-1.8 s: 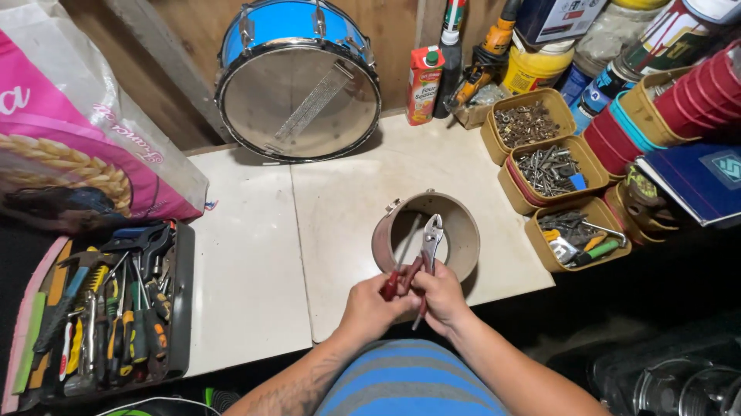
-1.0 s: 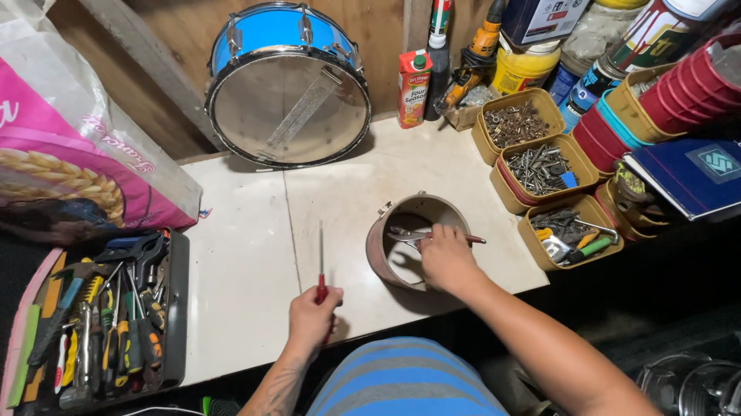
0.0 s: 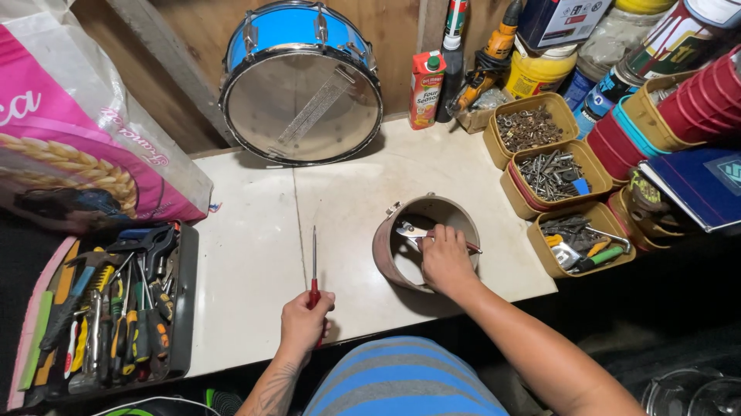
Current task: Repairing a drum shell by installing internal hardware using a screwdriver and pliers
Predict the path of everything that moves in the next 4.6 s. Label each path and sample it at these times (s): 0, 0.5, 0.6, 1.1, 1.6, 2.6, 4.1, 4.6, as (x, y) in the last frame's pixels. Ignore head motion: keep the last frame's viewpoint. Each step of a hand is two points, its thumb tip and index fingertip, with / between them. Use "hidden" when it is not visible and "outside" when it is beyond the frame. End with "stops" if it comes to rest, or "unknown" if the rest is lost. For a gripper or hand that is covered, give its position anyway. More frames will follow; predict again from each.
red-handled screwdriver: (314, 281) (313, 283) (313, 282) (314, 283) (314, 283) (312, 287) (336, 270) (368, 243)
left hand: (331, 294)/(333, 301) (329, 296)/(331, 303) (329, 296)/(331, 303) (330, 297)/(331, 304) (330, 298)/(331, 305) (328, 301)/(329, 310) (357, 283)/(347, 288) (394, 263)/(378, 254)
right hand: (431, 251)/(432, 249) (431, 260)/(433, 250) (432, 260)/(433, 249) (430, 261)/(434, 249) (430, 261)/(431, 245) (435, 267)/(432, 242) (422, 270)/(424, 272) (453, 277)/(443, 260)

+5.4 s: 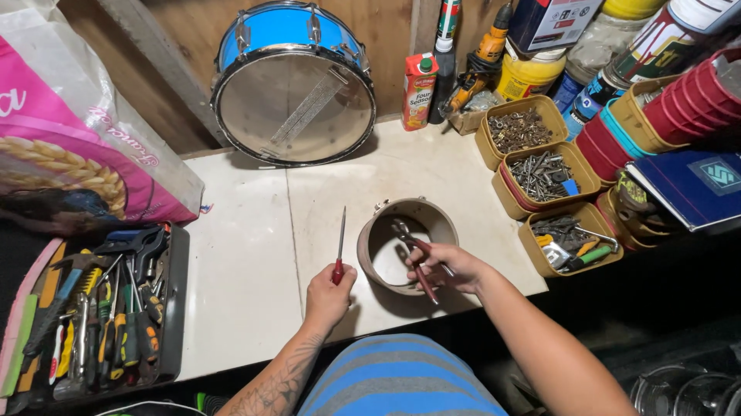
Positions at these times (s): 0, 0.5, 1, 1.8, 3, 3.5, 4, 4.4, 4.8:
red-handled screwdriver: (339, 261) (329, 267) (325, 267) (383, 259) (356, 239) (327, 260) (305, 275) (299, 277) (297, 277)
slip-joint pliers with maroon handles: (412, 244) (399, 239) (397, 240) (401, 230) (388, 228) (437, 231) (404, 240) stops
left hand: (353, 272)/(352, 272) (343, 276)/(343, 276) (341, 277)/(340, 278) (394, 280)/(386, 279) (382, 250)/(380, 257) (350, 267)/(348, 268) (321, 278)/(325, 281) (317, 280)/(320, 284) (314, 278)/(318, 283)
right hand: (429, 264)/(413, 258) (422, 260)/(403, 255) (420, 265)/(403, 257) (416, 278)/(408, 263) (408, 243)/(415, 269) (440, 271)/(432, 254) (419, 266)/(401, 254) stops

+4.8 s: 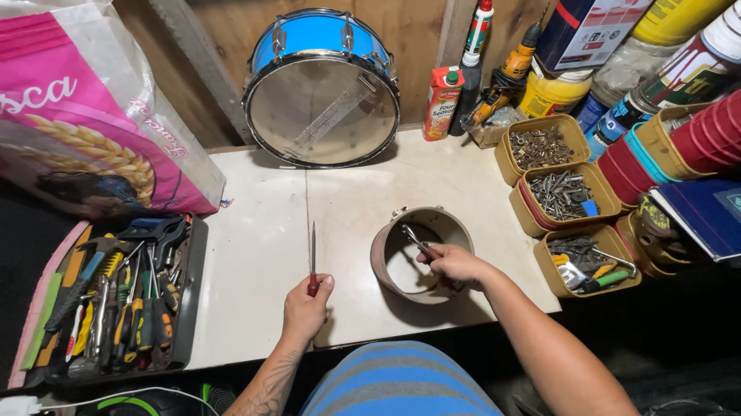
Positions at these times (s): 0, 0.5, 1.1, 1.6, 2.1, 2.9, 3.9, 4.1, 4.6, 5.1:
right hand: (435, 269)/(418, 261) (439, 274)/(428, 250) (439, 282)/(430, 244) (438, 288)/(425, 241) (426, 281)/(423, 243) (425, 282)/(423, 247) (437, 283)/(431, 249) (432, 285)/(426, 244) (427, 291)/(422, 246) (426, 291)/(419, 249)

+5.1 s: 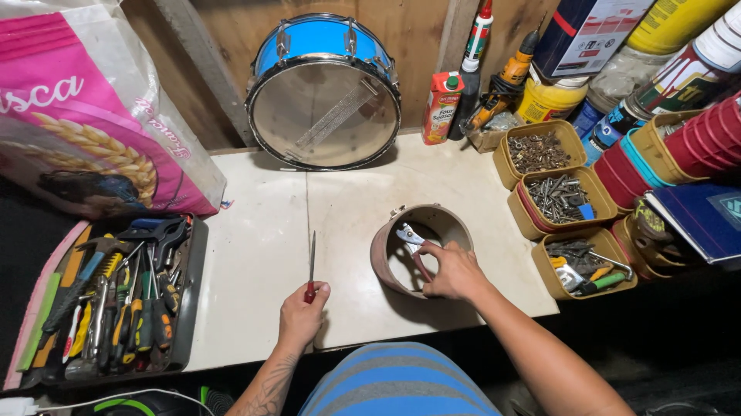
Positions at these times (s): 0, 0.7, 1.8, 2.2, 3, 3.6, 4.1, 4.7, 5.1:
red-handled screwdriver: (310, 283) (311, 284) (375, 248) (375, 247) (374, 248) (376, 249) stops
left hand: (326, 288)/(328, 291) (325, 289)/(328, 292) (390, 256)/(382, 253) (390, 256)/(382, 250) (391, 257)/(383, 251) (390, 258)/(382, 256) (391, 260)/(384, 260) (390, 258)/(382, 253) (392, 258)/(383, 253)
right hand: (426, 292)/(419, 250) (422, 290)/(421, 246) (422, 288)/(418, 252) (422, 288)/(418, 253) (421, 288)/(416, 254) (424, 286)/(431, 246) (427, 276)/(437, 250) (433, 276)/(433, 252) (422, 273)/(421, 262)

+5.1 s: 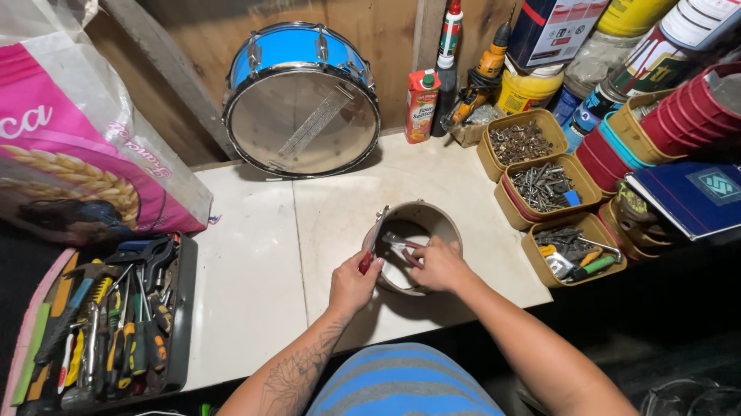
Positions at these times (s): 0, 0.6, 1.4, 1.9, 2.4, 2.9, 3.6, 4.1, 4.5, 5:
red-handled screwdriver: (368, 254) (368, 254) (368, 254) (369, 254) (369, 254) (365, 256) (324, 263) (322, 279) (297, 264) (330, 249)
slip-joint pliers with maroon handles: (405, 247) (406, 242) (405, 243) (405, 244) (405, 244) (404, 245) (429, 280) stops
small dark red drum shell: (412, 247) (412, 247) (412, 247) (412, 247) (412, 247) (411, 248) (419, 268) stops
left hand: (381, 260)/(373, 255) (381, 260)/(372, 254) (383, 261)/(373, 256) (381, 260)/(372, 255) (381, 261)/(373, 257) (382, 263)/(372, 257) (308, 276)/(311, 261) (305, 248)/(296, 250) (284, 281)/(282, 265) (309, 260)/(313, 244)
right hand: (413, 272)/(411, 261) (412, 277)/(412, 262) (413, 279)/(413, 265) (413, 280)/(412, 264) (411, 279)/(410, 265) (414, 280)/(424, 272) (435, 307)/(449, 300) stops

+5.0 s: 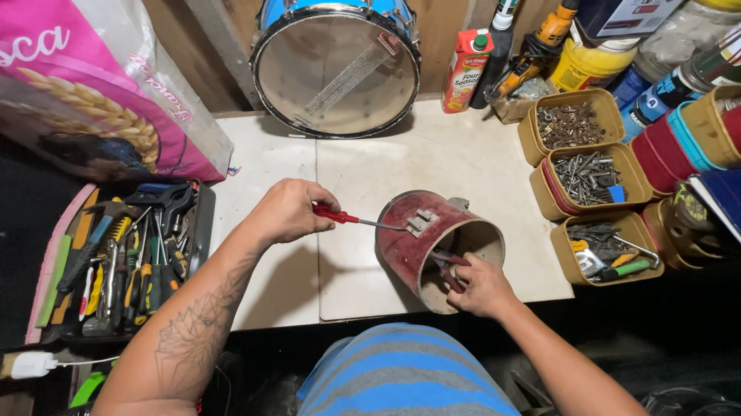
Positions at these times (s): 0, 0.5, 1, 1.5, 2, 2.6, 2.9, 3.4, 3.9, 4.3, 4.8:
red-handled screwdriver: (352, 218) (358, 215) (361, 210) (364, 207) (355, 214) (354, 171) (356, 169) (344, 179) (342, 187) stops
slip-joint pliers with maroon handles: (448, 263) (447, 264) (447, 263) (447, 262) (442, 261) (436, 239) (434, 233) (426, 234) stops
left hand: (330, 227)/(335, 211) (335, 220)/(342, 206) (338, 215)/(347, 202) (350, 211)/(350, 195) (345, 213)/(333, 209) (342, 153)/(323, 134) (341, 147)/(315, 135) (330, 161)/(305, 149) (323, 169)/(300, 162) (339, 166)/(306, 161) (319, 171)/(296, 160)
right hand: (450, 292)/(469, 287) (449, 292)/(467, 286) (450, 292)/(467, 287) (449, 291)/(467, 284) (451, 290)/(466, 282) (437, 278)/(451, 270) stops

